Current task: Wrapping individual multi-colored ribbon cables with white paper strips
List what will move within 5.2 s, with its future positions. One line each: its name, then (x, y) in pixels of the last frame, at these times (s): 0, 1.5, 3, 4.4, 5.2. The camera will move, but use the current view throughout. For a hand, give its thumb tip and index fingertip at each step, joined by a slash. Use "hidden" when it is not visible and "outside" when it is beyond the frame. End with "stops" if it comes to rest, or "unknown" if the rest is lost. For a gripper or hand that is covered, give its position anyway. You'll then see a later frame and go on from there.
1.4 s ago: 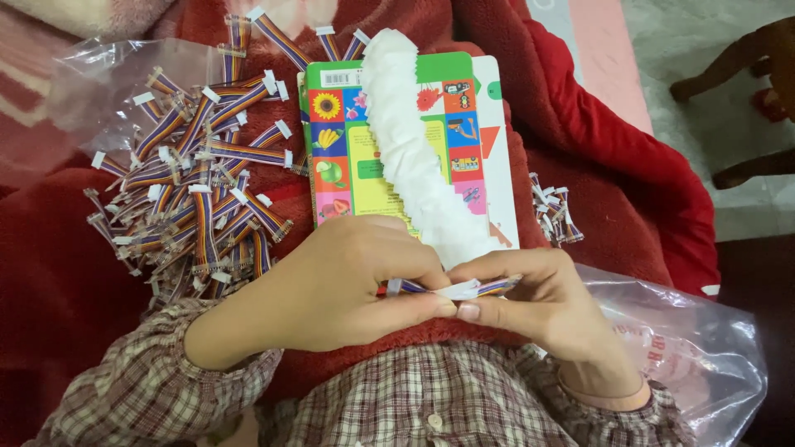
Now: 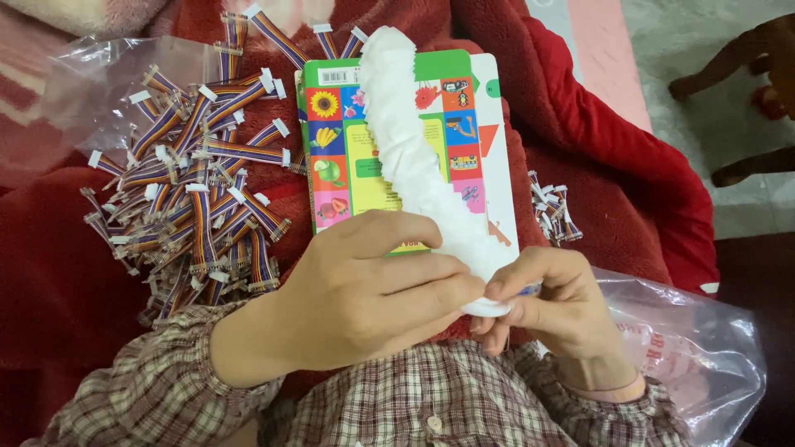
ribbon cable with white paper wrap: (487, 304) (448, 289) hidden (584, 227) hidden
multi-colored ribbon cable: hidden hidden (446, 269) (417, 294) (460, 129)
left hand: (456, 297)/(476, 285) (440, 295)/(440, 286) (437, 281)/(403, 294) (412, 288)/(419, 273) (389, 162)/(395, 148)
right hand: (506, 312)/(495, 295) (468, 295)/(457, 294) (474, 306)/(458, 316) (428, 294)/(412, 309) (463, 131)/(455, 140)

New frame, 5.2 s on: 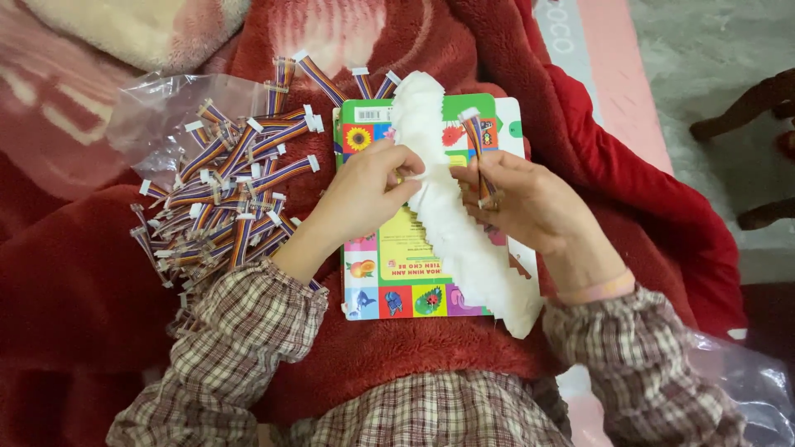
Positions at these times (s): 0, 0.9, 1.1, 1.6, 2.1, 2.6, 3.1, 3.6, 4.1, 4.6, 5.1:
multi-colored ribbon cable: (479, 159) (459, 160) (459, 159) (463, 155) (460, 156) (461, 156) (463, 157) (463, 157) (468, 158) (528, 127) (507, 179)
white paper strip: hidden hidden hidden hidden hidden hidden hidden (420, 140) (335, 49) (404, 122) (450, 201)
left hand: (412, 188)/(418, 175) (413, 185)/(414, 162) (414, 185)/(415, 173) (413, 190)/(414, 164) (408, 159)/(410, 164) (405, 156)/(406, 168) (410, 134)/(404, 140) (410, 148)/(415, 144) (318, 47)/(322, 47) (386, 118)/(393, 120) (440, 212)/(435, 176)
right hand: (482, 161)/(474, 169) (469, 155)/(459, 167) (470, 157)/(461, 169) (474, 154)/(464, 164) (470, 157)/(461, 168) (472, 155)/(463, 166) (475, 156)/(465, 167) (473, 155)/(461, 165) (478, 161)/(466, 167) (538, 141)/(532, 157) (516, 188)/(499, 175)

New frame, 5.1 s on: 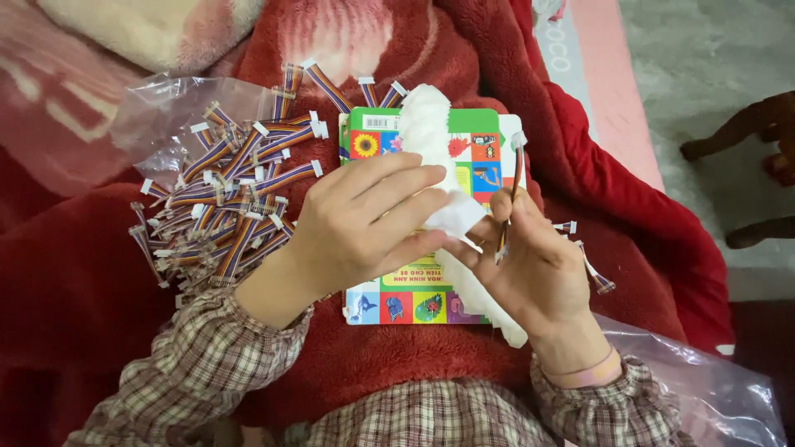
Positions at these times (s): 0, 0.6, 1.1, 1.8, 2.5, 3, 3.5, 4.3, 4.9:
multi-colored ribbon cable: (513, 196) (519, 199) (476, 209) (487, 215) (497, 225) (542, 211) (533, 221) (455, 244) (459, 278)
white paper strip: (456, 216) (452, 222) (426, 238) (444, 231) (447, 223) (435, 226) (429, 228) (423, 169) (459, 146)
left hand: (446, 227)/(443, 191) (436, 278)/(423, 183) (415, 228)/(409, 226) (431, 239)/(440, 218) (439, 249)/(462, 178) (434, 245)/(443, 161) (441, 255)/(433, 162) (439, 262)/(430, 174) (444, 274)/(436, 155)
right hand: (521, 206)/(506, 191) (524, 215)/(511, 216) (486, 222)/(469, 231) (490, 231)/(468, 225) (510, 234)/(491, 239) (551, 227)/(525, 232) (539, 235)/(512, 246) (470, 260)/(448, 266) (476, 291)/(441, 295)

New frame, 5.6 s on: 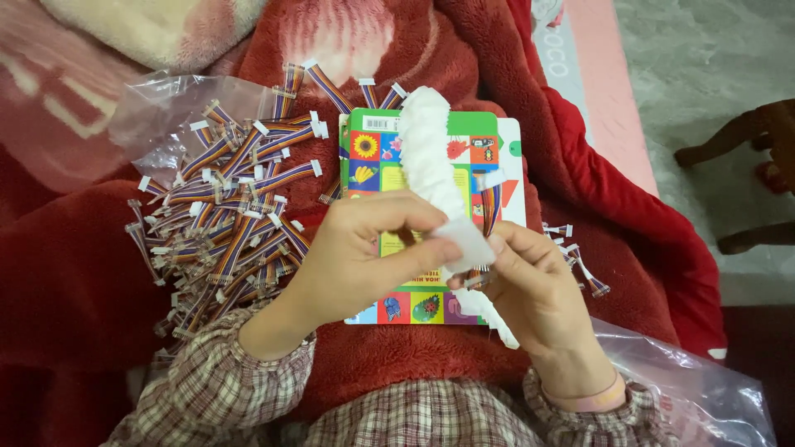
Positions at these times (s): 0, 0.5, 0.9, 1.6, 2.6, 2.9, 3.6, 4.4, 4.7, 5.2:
multi-colored ribbon cable: (488, 223) (500, 227) (485, 221) (465, 239) (454, 237) (451, 236) (433, 275) (447, 285) (438, 287) (429, 271)
white paper strip: (463, 245) (446, 220) (446, 257) (441, 271) (433, 245) (434, 249) (434, 254) (443, 289) (442, 286) (432, 269)
left hand: (442, 254)/(445, 239) (452, 250)/(447, 199) (444, 259)/(446, 251) (452, 273)/(447, 270) (456, 250)/(433, 249) (447, 241)/(433, 242) (410, 314)/(442, 279) (416, 308)/(430, 288) (416, 331)/(419, 301) (410, 285)/(413, 275)
right hand: (497, 249)/(476, 244) (507, 241)/(484, 244) (496, 234)/(468, 233) (472, 256)/(459, 239) (467, 267)/(463, 248) (468, 261)/(464, 248) (458, 302)/(459, 287) (454, 306)/(437, 255) (464, 298)/(455, 289) (450, 293)/(444, 272)

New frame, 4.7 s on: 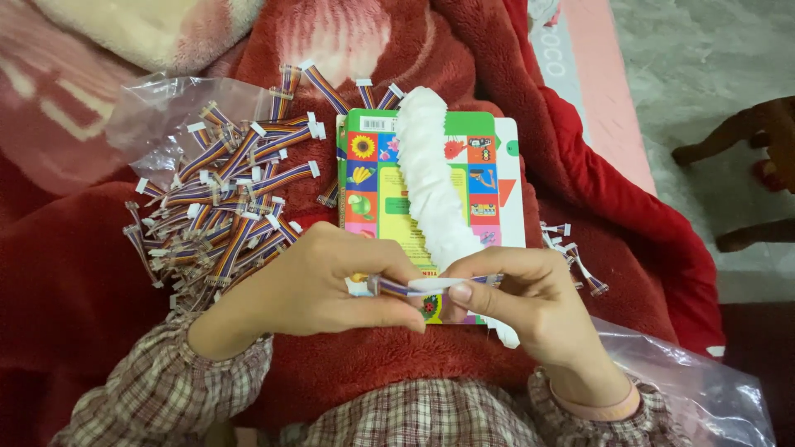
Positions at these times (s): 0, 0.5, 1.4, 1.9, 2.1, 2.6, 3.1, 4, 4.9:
multi-colored ribbon cable: (432, 286) (423, 270) (421, 280) (428, 293) (429, 288) (432, 284) (428, 288) (435, 293) (433, 305)
white paper strip: (436, 284) (426, 267) (421, 280) (426, 293) (429, 288) (432, 284) (428, 288) (435, 293) (433, 305)
left hand: (410, 328)/(413, 299) (404, 283)/(407, 274) (411, 278)/(412, 277) (421, 301)/(421, 291) (419, 293)/(423, 283) (423, 286)/(402, 284) (419, 283)/(415, 278) (426, 296)/(414, 288) (430, 312)/(421, 301)
right hand: (458, 295)/(449, 287) (445, 291)/(438, 270) (436, 290)/(430, 280) (444, 311)/(439, 302) (443, 308)/(437, 296) (452, 304)/(456, 297) (446, 304)/(427, 281) (451, 304)/(454, 300) (447, 308)/(437, 296)

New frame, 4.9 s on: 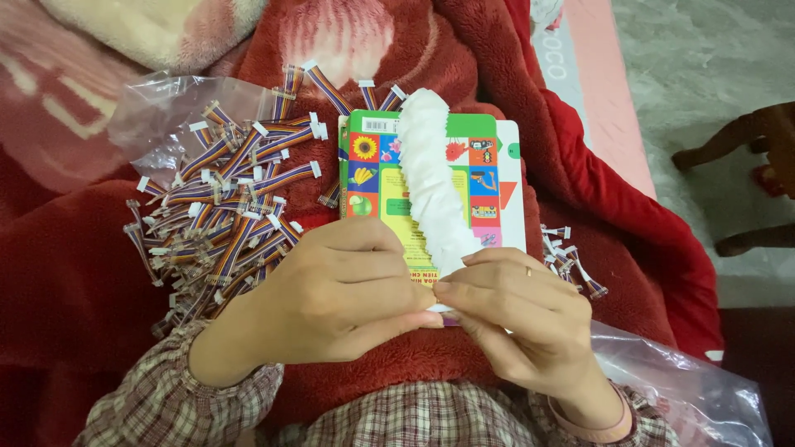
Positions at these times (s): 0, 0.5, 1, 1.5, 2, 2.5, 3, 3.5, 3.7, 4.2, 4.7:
multi-colored ribbon cable: (439, 307) (441, 298) (447, 296) (438, 290) (440, 289) (574, 248) hidden hidden hidden hidden hidden
white paper strip: (439, 307) (441, 298) (447, 296) (438, 290) (440, 289) (574, 248) hidden hidden hidden hidden hidden
multi-colored ribbon cable: (286, 178) (286, 178) (286, 178) (286, 178) (286, 178) (286, 178) (283, 178) (421, 253) (434, 262) (461, 312) (539, 317)
left hand: (436, 314)/(427, 303) (438, 300)/(431, 292) (434, 300)/(435, 292) (440, 300)/(416, 296) (432, 299)/(428, 291) (259, 199)/(260, 192) (278, 188)/(276, 163) (413, 279)/(407, 286) (426, 271)/(434, 278) (447, 294)/(461, 302) (461, 305)/(469, 291)
right hand: (451, 310)/(442, 298) (458, 310)/(453, 291) (468, 315)/(464, 305) (452, 304)/(442, 291) (446, 301)/(443, 288) (576, 253)/(580, 259) (593, 253)/(597, 246) (444, 277)/(440, 231) (443, 280)/(427, 243) (462, 300)/(447, 333) (527, 316)/(519, 331)

